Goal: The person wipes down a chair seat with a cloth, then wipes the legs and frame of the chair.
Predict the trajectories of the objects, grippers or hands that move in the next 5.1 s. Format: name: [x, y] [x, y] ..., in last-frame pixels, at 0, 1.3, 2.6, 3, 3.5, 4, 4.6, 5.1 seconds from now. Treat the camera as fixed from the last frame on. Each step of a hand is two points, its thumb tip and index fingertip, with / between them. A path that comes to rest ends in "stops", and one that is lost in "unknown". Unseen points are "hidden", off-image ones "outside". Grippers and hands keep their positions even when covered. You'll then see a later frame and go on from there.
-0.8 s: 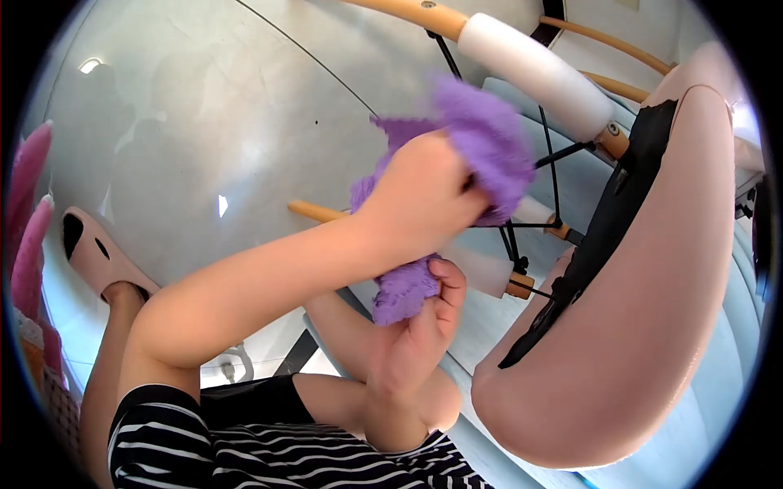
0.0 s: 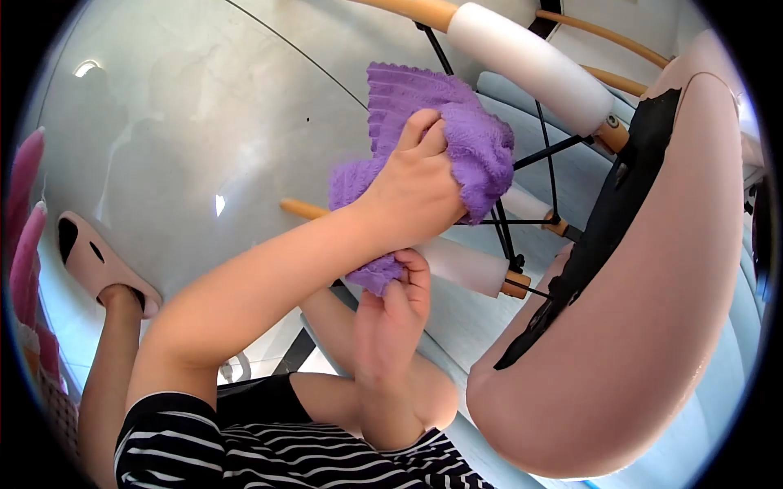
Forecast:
purple cloth: [453, 147] [440, 204] [446, 181] [429, 167] [424, 202] [388, 219] [404, 224] [390, 172]
left hand: [466, 189]/[467, 178] [496, 273]/[493, 265] [483, 265]/[477, 251] [480, 251]/[473, 242] [495, 271]/[484, 260] [388, 194]/[421, 175] [464, 181]/[477, 183] [433, 28]/[451, 54]
right hand: [383, 275]/[398, 247] [428, 339]/[452, 320] [422, 312]/[442, 285] [422, 308]/[439, 286] [431, 306]/[453, 285] [398, 291]/[419, 262] [393, 286]/[412, 258] [402, 271]/[428, 245]

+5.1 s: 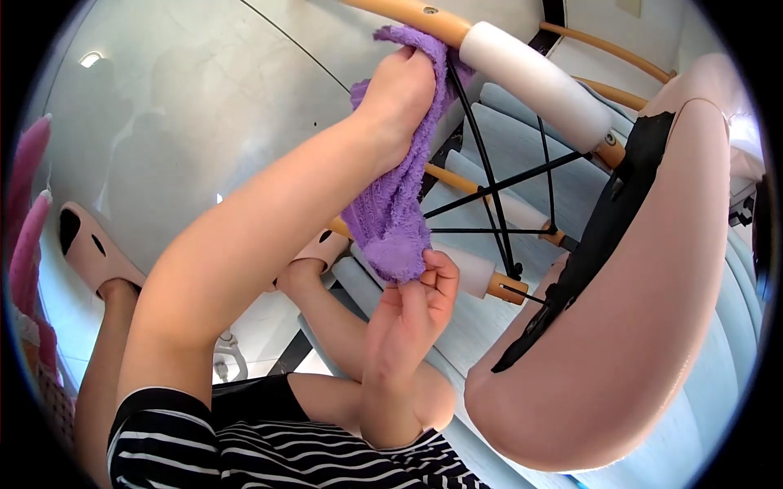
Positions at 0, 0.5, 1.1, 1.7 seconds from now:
purple cloth: [398, 177] [414, 186] [409, 176] [465, 197]
left hand: [444, 38]/[460, 65] [466, 81]/[480, 104] [444, 44]/[462, 50] [471, 187]/[486, 190]
right hand: [405, 275]/[431, 250] [389, 273]/[410, 248] [401, 280]/[425, 254] [390, 279]/[406, 253]

